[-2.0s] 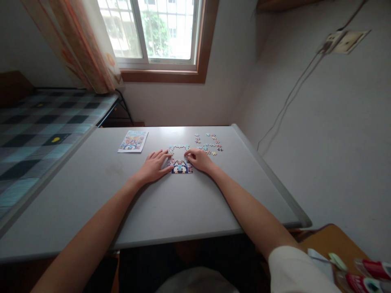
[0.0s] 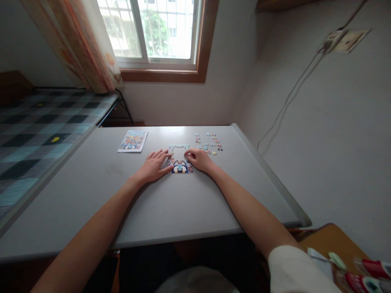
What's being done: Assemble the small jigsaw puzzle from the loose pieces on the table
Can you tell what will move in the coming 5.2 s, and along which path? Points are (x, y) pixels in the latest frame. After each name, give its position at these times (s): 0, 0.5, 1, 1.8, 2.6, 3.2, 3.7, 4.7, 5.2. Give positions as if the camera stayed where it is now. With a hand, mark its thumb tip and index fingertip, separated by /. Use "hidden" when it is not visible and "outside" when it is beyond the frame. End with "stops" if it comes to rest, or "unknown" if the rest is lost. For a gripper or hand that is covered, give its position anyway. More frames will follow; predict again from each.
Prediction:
small reddish-pink jigsaw piece: (218, 142) (218, 142) (218, 142) (218, 142) (218, 142) (218, 142) (218, 142) (220, 142) (225, 143)
right hand: (189, 157)/(184, 157) (189, 157)/(184, 157) (189, 157)/(184, 157) (216, 137)/(211, 134) (230, 143)/(227, 141) (229, 143)/(227, 142) (228, 144)/(226, 143) (221, 143)/(218, 143) (232, 143)/(229, 139)

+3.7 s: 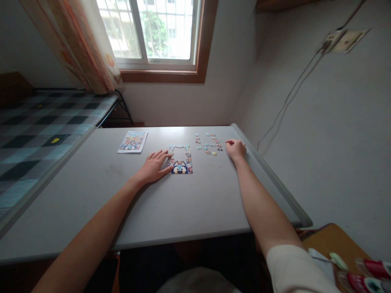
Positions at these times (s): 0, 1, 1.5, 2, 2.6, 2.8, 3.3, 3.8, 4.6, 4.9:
small reddish-pink jigsaw piece: (217, 142) (220, 142) (225, 143) (225, 143) (224, 143) (223, 143) (222, 143) (222, 143) (183, 140) (172, 152)
right hand: (228, 144)/(226, 143) (221, 144)/(218, 143) (232, 143)/(229, 140) (226, 143)/(226, 142) (225, 144)/(225, 143) (224, 144)/(223, 143) (223, 144)/(223, 143) (222, 143)/(224, 144) (184, 139)/(183, 139) (173, 150)/(170, 152)

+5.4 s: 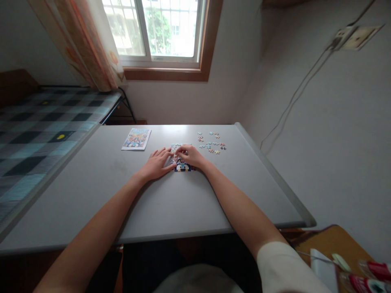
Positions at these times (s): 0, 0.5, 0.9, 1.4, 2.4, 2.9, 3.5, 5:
right hand: (178, 153)/(175, 155) (177, 155)/(175, 155) (177, 155)/(174, 154) (177, 155)/(175, 157) (196, 154)/(192, 152) stops

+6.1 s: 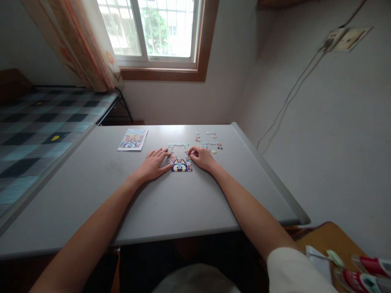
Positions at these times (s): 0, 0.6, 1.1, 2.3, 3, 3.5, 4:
right hand: (192, 155)/(189, 155) (221, 137)/(218, 136) (217, 142)/(215, 142) (214, 143)/(212, 144) (213, 144)/(211, 144) (213, 144)/(210, 144) (210, 149)/(209, 149)

